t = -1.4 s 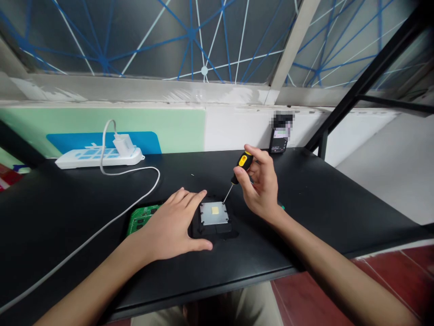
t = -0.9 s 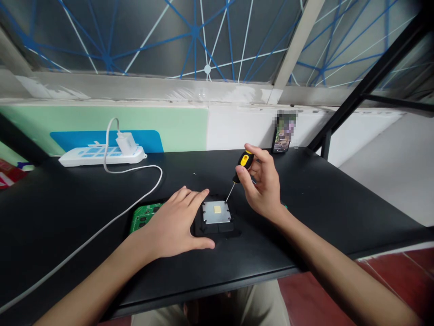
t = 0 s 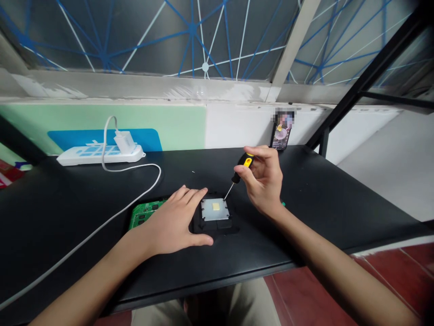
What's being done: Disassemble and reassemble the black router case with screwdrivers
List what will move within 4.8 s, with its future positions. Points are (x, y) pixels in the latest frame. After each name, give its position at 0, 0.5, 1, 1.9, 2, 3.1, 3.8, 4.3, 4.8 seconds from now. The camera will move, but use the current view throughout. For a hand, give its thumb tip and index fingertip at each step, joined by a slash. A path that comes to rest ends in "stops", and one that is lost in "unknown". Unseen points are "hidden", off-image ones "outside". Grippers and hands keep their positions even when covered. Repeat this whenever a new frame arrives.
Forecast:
right hand: (235, 166)/(244, 150) (240, 167)/(232, 152) (230, 173)/(235, 155) (234, 170)/(237, 150) (232, 171)/(237, 151) (229, 171)/(237, 152) (230, 172)/(239, 152) (245, 166)/(243, 148) (235, 166)/(243, 150)

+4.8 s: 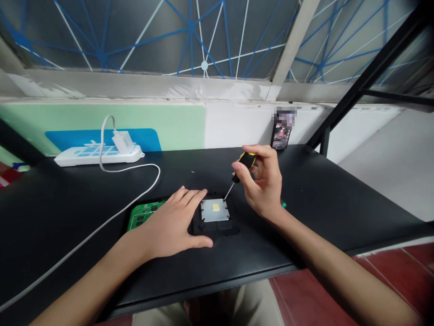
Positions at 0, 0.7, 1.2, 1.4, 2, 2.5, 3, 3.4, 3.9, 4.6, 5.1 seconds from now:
right hand: (235, 166)/(243, 150) (235, 172)/(239, 153) (247, 165)/(242, 146) (246, 167)/(242, 151) (247, 168)/(242, 152) (234, 171)/(237, 154) (235, 172)/(239, 156) (247, 169)/(240, 149) (237, 171)/(238, 149) (249, 167)/(242, 149) (237, 170)/(240, 150)

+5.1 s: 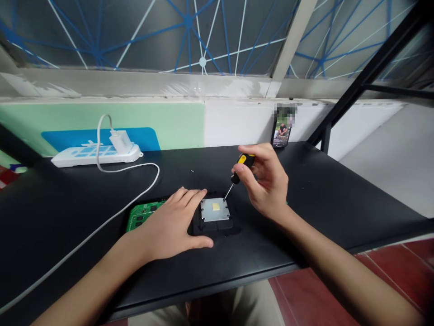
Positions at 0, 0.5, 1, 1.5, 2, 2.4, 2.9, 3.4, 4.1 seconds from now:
right hand: (237, 168)/(239, 148) (234, 170)/(241, 152) (253, 164)/(248, 145) (250, 164)/(248, 144) (237, 167)/(243, 150) (249, 165)/(246, 145) (253, 164)/(249, 143) (241, 166)/(245, 143) (256, 165)/(247, 147)

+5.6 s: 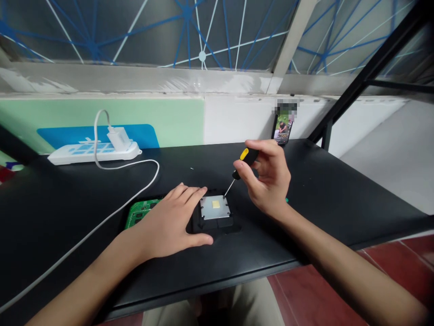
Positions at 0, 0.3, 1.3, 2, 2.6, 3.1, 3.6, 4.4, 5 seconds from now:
black and yellow screwdriver: (243, 165) (243, 164) (246, 161) (247, 154) (238, 158) (237, 157) (236, 159) (241, 155) (235, 159)
left hand: (213, 240)/(206, 191) (213, 240)/(207, 191) (213, 240)/(208, 191) (209, 254)/(204, 192) (209, 254)/(207, 199) (208, 253)/(206, 201) (208, 254)/(207, 202) (208, 254)/(207, 201) (209, 253)/(206, 193)
right hand: (235, 166)/(246, 145) (238, 163)/(247, 142) (245, 160)/(252, 141) (249, 148)/(259, 138) (239, 154)/(248, 144) (238, 153)/(249, 145) (234, 156)/(245, 147) (243, 150)/(253, 141) (238, 153)/(248, 145)

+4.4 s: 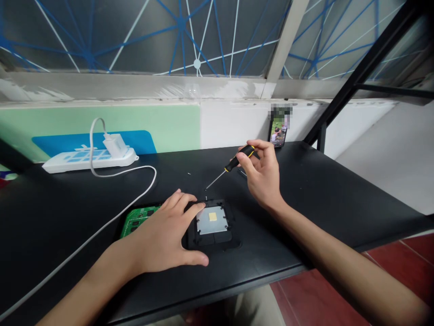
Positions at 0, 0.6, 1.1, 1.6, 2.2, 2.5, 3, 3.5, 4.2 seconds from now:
black and yellow screwdriver: (237, 159) (231, 163) (231, 163) (246, 159) (237, 179) (238, 181) (239, 181) (237, 186) (240, 191)
left hand: (206, 262)/(204, 207) (207, 261)/(203, 198) (207, 260)/(203, 197) (208, 259)/(199, 197) (208, 260)/(199, 203) (208, 262)/(199, 206) (209, 261)/(201, 206) (209, 261)/(201, 206) (209, 257)/(203, 210)
right hand: (239, 155)/(248, 146) (234, 158)/(244, 149) (234, 158)/(244, 149) (247, 150)/(255, 140) (234, 170)/(236, 152) (234, 173)/(237, 154) (234, 172)/(236, 154) (236, 183)/(237, 159) (230, 179)/(238, 167)

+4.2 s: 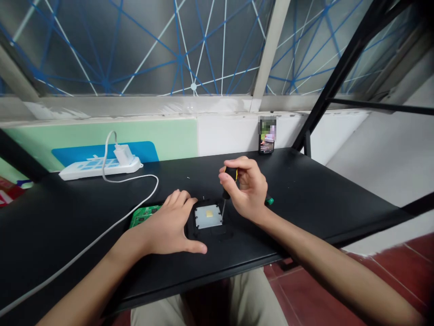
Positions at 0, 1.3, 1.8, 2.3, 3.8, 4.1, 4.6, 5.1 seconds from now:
right hand: (222, 176)/(226, 164) (225, 180)/(224, 164) (223, 185)/(225, 170) (220, 182)/(222, 166) (239, 178)/(227, 165) (222, 182)/(225, 169) (234, 178)/(227, 162) (230, 181)/(226, 164)

